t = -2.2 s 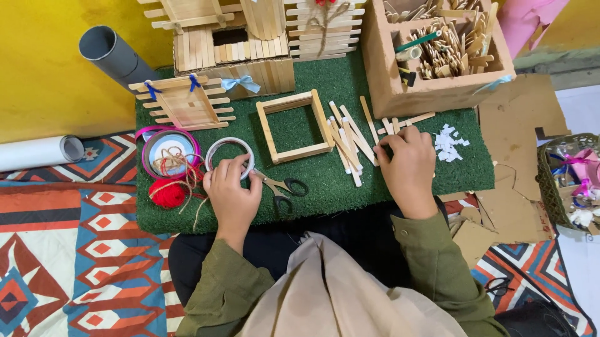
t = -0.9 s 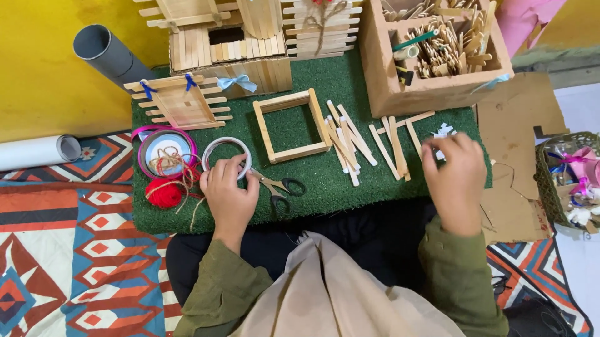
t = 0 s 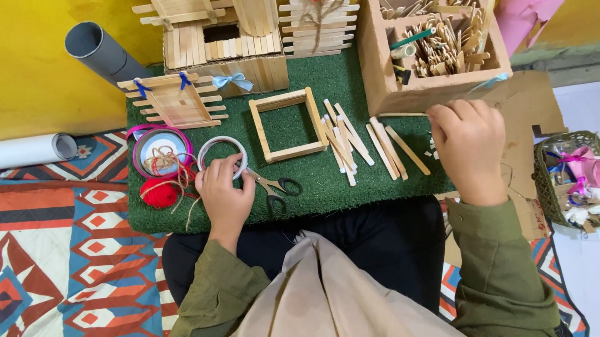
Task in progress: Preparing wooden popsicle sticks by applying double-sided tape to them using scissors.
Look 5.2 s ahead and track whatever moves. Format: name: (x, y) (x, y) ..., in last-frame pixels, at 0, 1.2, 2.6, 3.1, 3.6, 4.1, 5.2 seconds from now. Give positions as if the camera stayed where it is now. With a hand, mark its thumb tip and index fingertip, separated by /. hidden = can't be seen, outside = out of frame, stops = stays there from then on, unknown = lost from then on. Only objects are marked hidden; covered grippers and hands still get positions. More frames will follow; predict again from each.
white double-sided tape roll: (222, 157) (259, 188) (230, 188) (264, 192) (272, 198) (274, 199) (263, 194)
black-handled scissors: (269, 186) (269, 186) (315, 206) (306, 189) (306, 193) (309, 196) (256, 185)
darker brown popsicle stick: (405, 115) (388, 151) stops
left hand: (244, 173)/(240, 157) (270, 208)/(251, 170) (228, 193)/(225, 176) (266, 199)/(265, 177) (275, 209)/(280, 190) (274, 211)/(281, 196) (266, 207)/(261, 182)
right hand: (437, 114)/(433, 112) (304, 199)/(301, 177) (340, 216)/(325, 202) (329, 218)/(307, 182) (332, 214)/(306, 189) (334, 212)/(311, 190) (264, 189)/(258, 184)

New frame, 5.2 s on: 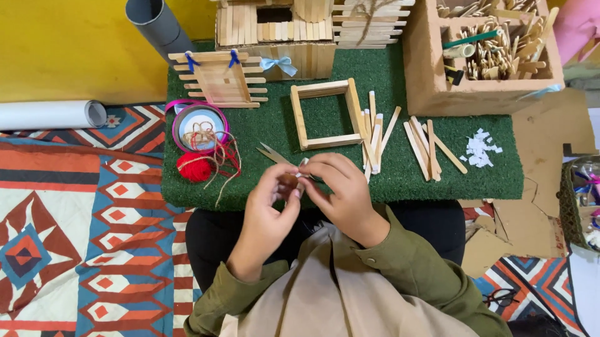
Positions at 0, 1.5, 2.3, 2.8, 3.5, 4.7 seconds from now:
white double-sided tape roll: (299, 180) (255, 152) stops
darker brown popsicle stick: (431, 150) (363, 170) (363, 189) (368, 196) (349, 182) (403, 152)
left hand: (299, 193)/(298, 167) (356, 187)/(354, 166) (356, 195)/(358, 197) (360, 201)/(364, 201) (347, 193)/(351, 193) (267, 169)/(271, 145)
right hand: (303, 174)/(299, 168) (369, 192)/(389, 189) (366, 184)/(371, 190) (367, 190)/(366, 177) (348, 203)/(353, 202) (396, 173)/(408, 166)

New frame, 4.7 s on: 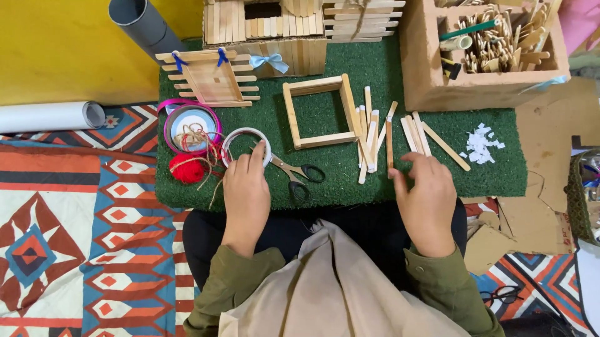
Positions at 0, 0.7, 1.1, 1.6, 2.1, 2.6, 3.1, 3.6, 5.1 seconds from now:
white double-sided tape roll: (246, 150) (254, 157) (277, 164) (293, 174) (292, 175) (257, 170) (304, 188) (316, 185) (265, 154)
black-handled scissors: (292, 171) (324, 180) (331, 173) (326, 172) (323, 173) (300, 172) (295, 169) stops
darker brown popsicle stick: (390, 150) (354, 142) (354, 142) (354, 142) (354, 142) (354, 142) (354, 142) (354, 142) (319, 190)
left hand: (260, 168)/(262, 144) (261, 170)/(248, 140) (278, 175)/(274, 155) (293, 189)/(295, 165) (294, 191)/(297, 173) (260, 180)/(246, 157) (307, 198)/(302, 165) (315, 209)/(292, 152) (337, 185)/(338, 180)
right hand: (392, 169)/(404, 162) (343, 204)/(336, 175) (355, 194)/(336, 160) (357, 185)/(336, 164) (352, 186)/(334, 162) (317, 196)/(319, 175) (301, 171)/(301, 169) (321, 174)/(322, 177) (362, 177)/(376, 175)

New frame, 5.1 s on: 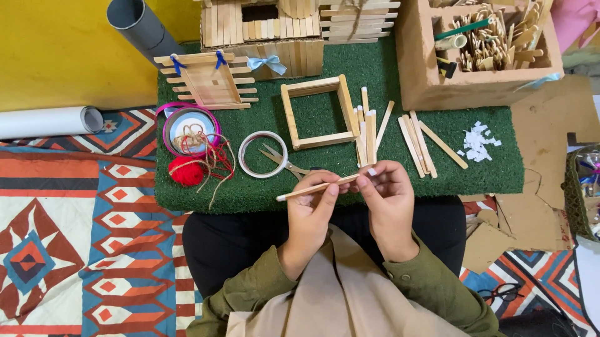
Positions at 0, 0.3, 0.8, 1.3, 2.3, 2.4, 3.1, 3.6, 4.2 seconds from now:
black-handled scissors: (293, 168) (293, 168) (293, 168) (293, 168) (293, 168) (293, 168) (293, 168) (293, 168) (344, 181)
darker brown popsicle stick: (319, 187) (316, 185) (318, 189) (319, 190) (325, 191) (332, 195) (406, 125) (384, 130) (384, 130)
left hand: (336, 184)/(337, 178) (335, 178)/(337, 174) (339, 180)/(336, 177) (342, 182)/(338, 181) (340, 188)/(341, 185) (342, 194)/(346, 193) (338, 183)/(317, 156) (274, 161)/(277, 141) (266, 164)/(265, 157)
right hand: (361, 175)/(375, 173) (370, 176)/(373, 173) (356, 172)/(356, 176) (357, 172)/(352, 177) (352, 195)/(350, 179) (354, 207)/(355, 195) (418, 149)/(423, 153) (331, 173)/(331, 163) (367, 202)/(357, 176)

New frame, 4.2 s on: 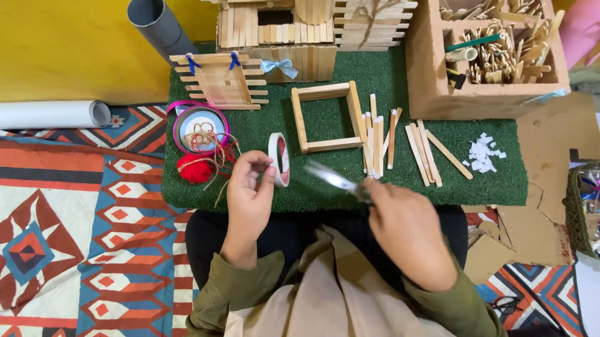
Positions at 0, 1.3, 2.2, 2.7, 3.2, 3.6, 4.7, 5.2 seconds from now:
white double-sided tape roll: (278, 159) (276, 167) (315, 180) (297, 164) (265, 155) stops
black-handled scissors: (354, 187) (321, 169) (310, 177) stops
pale popsicle stick: (429, 153) (429, 153) (429, 153) (433, 150) (416, 154) (351, 204) (368, 238) (364, 223)
left hand: (276, 167)/(276, 160) (276, 178)/(271, 164) (312, 202)/(312, 174) (300, 186)/(295, 157) (312, 177)/(312, 152) (345, 187)/(350, 201) (361, 215)/(364, 233) (352, 203)/(359, 214)
right hand: (374, 209)/(365, 184) (347, 191)/(335, 151) (313, 177)/(314, 182) (429, 163)/(441, 152) (420, 170)/(445, 163) (366, 191)/(369, 190) (365, 205)/(364, 197) (384, 206)/(359, 173)

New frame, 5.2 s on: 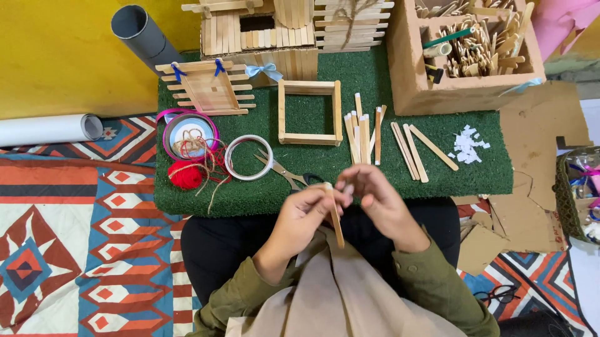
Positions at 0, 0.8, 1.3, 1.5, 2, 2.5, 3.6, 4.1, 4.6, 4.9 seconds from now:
white double-sided tape roll: (248, 157) (249, 155) (249, 158) (250, 162) (276, 169) (284, 179) (245, 165) (307, 192) (242, 160) (249, 161)
black-handled scissors: (290, 176) (290, 176) (293, 188) (323, 186) (303, 174) (310, 176) (297, 173) stops
pale popsicle stick: (335, 215) (382, 159) (345, 157) (345, 157) (345, 157) (345, 157) (345, 157) (345, 157) (390, 158) (363, 168)
left hand: (338, 200)/(346, 210) (260, 172)/(270, 151) (258, 170)/(260, 156) (257, 172)/(254, 157) (281, 183)/(282, 166) (291, 187)/(292, 173) (250, 174)/(239, 160) (310, 202)/(304, 174) (264, 172)/(268, 140) (278, 167)/(276, 143)
right hand: (368, 200)/(345, 170) (380, 164)/(392, 156) (317, 207)/(309, 184) (354, 203)/(341, 181) (338, 191)/(315, 163) (344, 185)/(322, 168) (315, 196)/(311, 170) (302, 176)/(305, 178) (397, 175)/(410, 164) (419, 177)/(434, 166)

